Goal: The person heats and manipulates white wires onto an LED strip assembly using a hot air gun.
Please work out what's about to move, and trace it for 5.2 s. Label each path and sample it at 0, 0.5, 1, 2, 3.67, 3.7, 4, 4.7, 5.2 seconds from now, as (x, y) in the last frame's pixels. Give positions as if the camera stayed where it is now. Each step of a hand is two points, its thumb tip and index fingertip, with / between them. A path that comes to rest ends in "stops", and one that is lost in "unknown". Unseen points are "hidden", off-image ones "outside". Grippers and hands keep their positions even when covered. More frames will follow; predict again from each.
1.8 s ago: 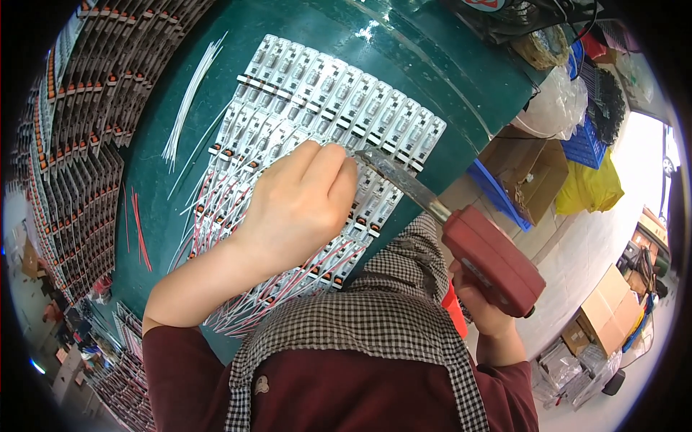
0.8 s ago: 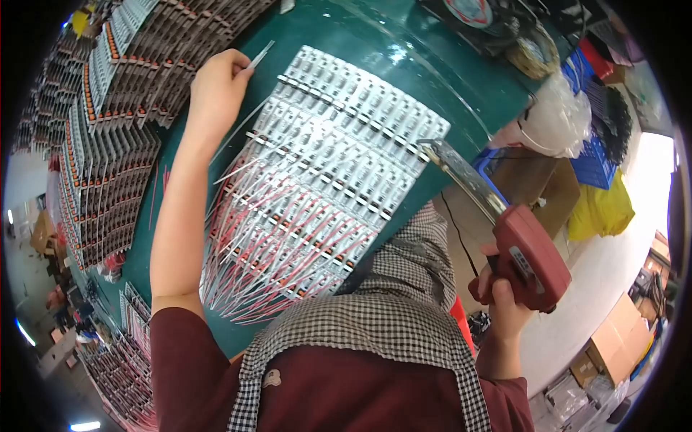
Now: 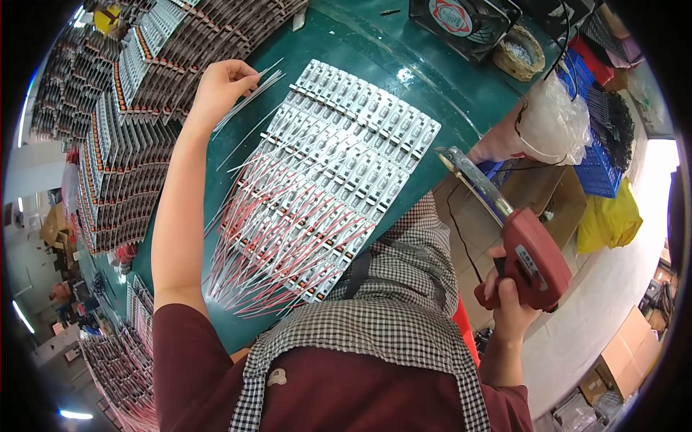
red soldering gun: (532, 248) (490, 208) (487, 221) (492, 253) (506, 269) (506, 269) (503, 272) (515, 273) (526, 256)
small bunch of white wires: (255, 79) (405, 218) (368, 153) hidden hidden hidden hidden hidden hidden
left hand: (254, 75)/(255, 76) (395, 213)/(394, 216) (361, 162)/(370, 154) (367, 183)/(365, 183) (374, 192)/(379, 180) (374, 192)/(379, 180) (384, 198)/(395, 180) (388, 196)/(392, 187) (287, 97)/(284, 92)
right hand: (502, 282)/(512, 241) (470, 226)/(499, 185) (459, 240)/(491, 198) (454, 286)/(470, 245) (459, 300)/(488, 251) (460, 300)/(489, 251) (463, 304)/(489, 255) (470, 305)/(497, 258) (500, 289)/(508, 248)

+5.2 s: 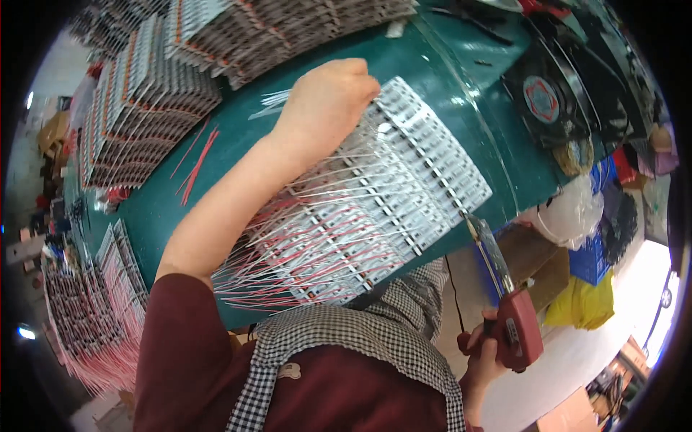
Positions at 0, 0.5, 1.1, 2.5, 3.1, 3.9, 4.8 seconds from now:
red soldering gun: (518, 321) (516, 314) (511, 323) (505, 301) (510, 299) (517, 312) (455, 274)
small bunch of red wires: (198, 165) (198, 165) (195, 155) (248, 101) (245, 118) (236, 116) (381, 256)
left hand: (367, 100)/(366, 94) (212, 150)/(198, 124) (205, 146)/(212, 138) (245, 116)/(244, 113) (244, 127)/(245, 111) (253, 118)/(258, 120) (373, 251)/(376, 256)
right hand: (490, 343)/(503, 309) (487, 337)/(505, 306) (478, 345)/(500, 310) (472, 316)/(493, 294) (478, 311)/(503, 288) (486, 326)/(514, 303) (451, 286)/(477, 256)

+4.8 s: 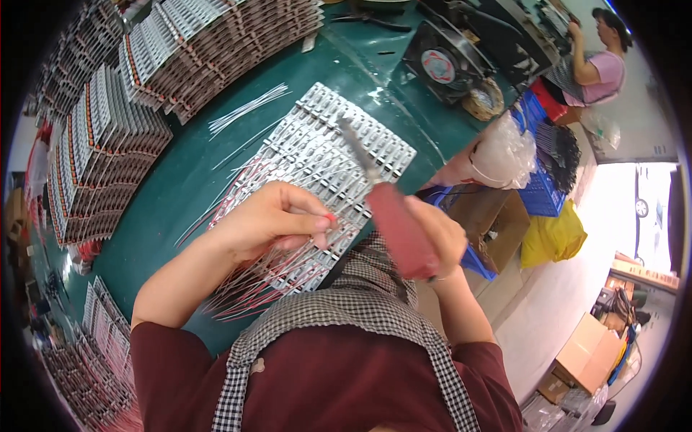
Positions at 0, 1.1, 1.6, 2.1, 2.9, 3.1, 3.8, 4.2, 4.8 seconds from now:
red soldering gun: (397, 221) (387, 147) (386, 155) (399, 165) (401, 167) (408, 169) (404, 179) (415, 180) (414, 188)
small bunch of red wires: (328, 219) (221, 166) (221, 166) (220, 157) (225, 166) (224, 166) (226, 170) (226, 168) (231, 168)
left hand: (322, 222)/(326, 227) (288, 135)/(283, 139) (287, 137)/(283, 139) (290, 136)/(287, 133) (292, 144)/(296, 133) (291, 145)/(299, 131) (298, 147)/(300, 138) (297, 149)/(300, 138) (301, 153)/(308, 143)
right hand: (399, 234)/(408, 199) (370, 181)/(376, 157) (371, 187)/(376, 151) (375, 202)/(383, 168) (377, 204)/(387, 167) (386, 203)/(395, 168) (383, 214)/(392, 175) (389, 218)/(395, 183) (391, 223)/(400, 181)

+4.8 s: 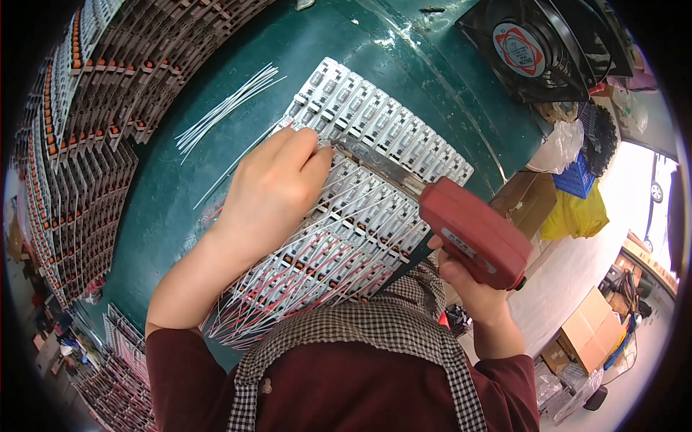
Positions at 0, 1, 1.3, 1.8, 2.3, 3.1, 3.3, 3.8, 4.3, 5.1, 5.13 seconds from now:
red soldering gun: (465, 224) (471, 237) (464, 240) (481, 245) (476, 249) (506, 248) (519, 253) (546, 246) (563, 253) (577, 63) (574, 57)
small bunch of red wires: (214, 213) (225, 207) (228, 206) (226, 208) (240, 201) (239, 204) hidden hidden hidden hidden hidden
left hand: (309, 172)/(319, 157) (320, 182)/(331, 165) (324, 178)/(327, 169) (322, 180)/(331, 161) (336, 186)/(347, 168) (332, 199)/(345, 172) (325, 204)/(336, 176) (182, 279)/(173, 270) (101, 287)/(94, 282) (108, 304)/(99, 300) (107, 304)/(98, 301)
right hand: (432, 271)/(446, 208) (436, 282)/(453, 221) (432, 278)/(458, 216) (443, 288)/(452, 244) (441, 291)/(458, 235) (478, 293)/(498, 237) (491, 291)/(508, 246) (513, 273)/(537, 241) (540, 280)/(558, 250) (575, 48)/(551, 27) (569, 40)/(545, 20)

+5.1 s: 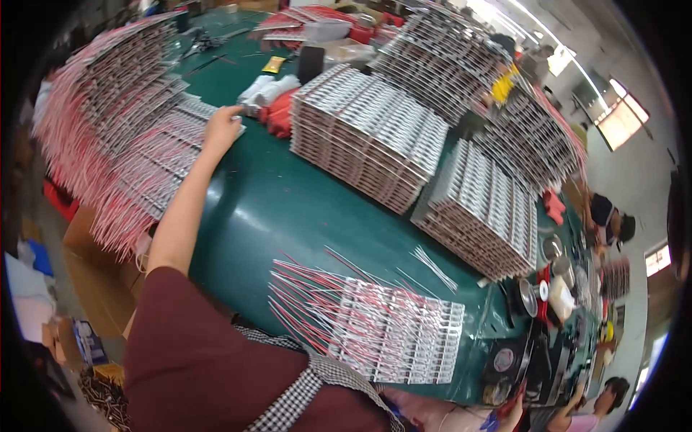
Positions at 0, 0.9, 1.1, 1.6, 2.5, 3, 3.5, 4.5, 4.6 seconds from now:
thick bundle of white wires: (277, 89) (250, 69) (229, 47) (419, 285) (461, 275) (456, 261) stops
yellow rubber band: hidden hidden hidden (404, 290) (474, 381) outside hidden hidden hidden
left hand: (237, 120)/(240, 108) (258, 74)/(252, 76) (234, 44)/(236, 47) (400, 315)/(418, 301) (432, 280)/(454, 273) (432, 253)/(450, 249) (427, 255)/(448, 251) (429, 267)/(451, 252) (430, 265)/(451, 250)
right hand: (526, 381)/(524, 368) (534, 414)/(535, 411) (544, 383)/(548, 374) (415, 314)/(429, 303) (469, 387)/(468, 390) outside outside outside outside

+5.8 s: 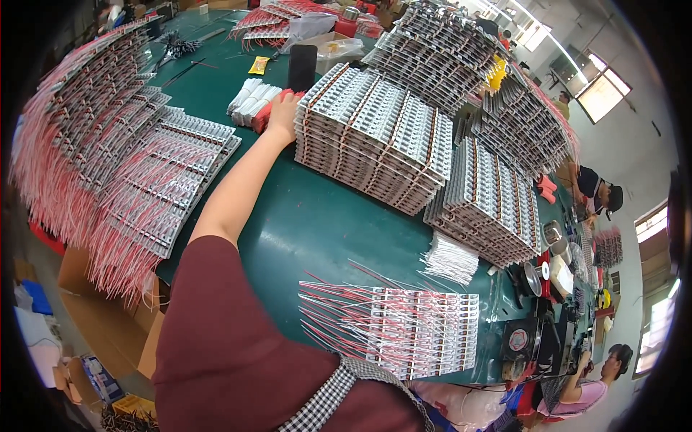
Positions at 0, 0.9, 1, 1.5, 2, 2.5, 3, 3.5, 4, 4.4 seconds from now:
thick bundle of red wires: (266, 114) (246, 159) (243, 173) (239, 178) (332, 209) (426, 313) (415, 326) (408, 315) stops
left hand: (285, 129)/(284, 122) (239, 154)/(248, 158) (232, 165)/(246, 167) (245, 195)/(242, 169) (333, 249)/(331, 204) (402, 343)/(435, 286) (418, 349)/(421, 343) (416, 337)/(418, 335) (418, 322)/(417, 334) (417, 308)/(418, 330)
right hand: (462, 429)/(458, 429) (457, 428)/(464, 424) (461, 430)/(468, 425) (484, 429)/(495, 423) (467, 391)/(482, 365) (449, 291)/(473, 268) (454, 296)/(467, 269) (463, 303)/(463, 282) (463, 298)/(460, 295) (452, 299)/(458, 290)

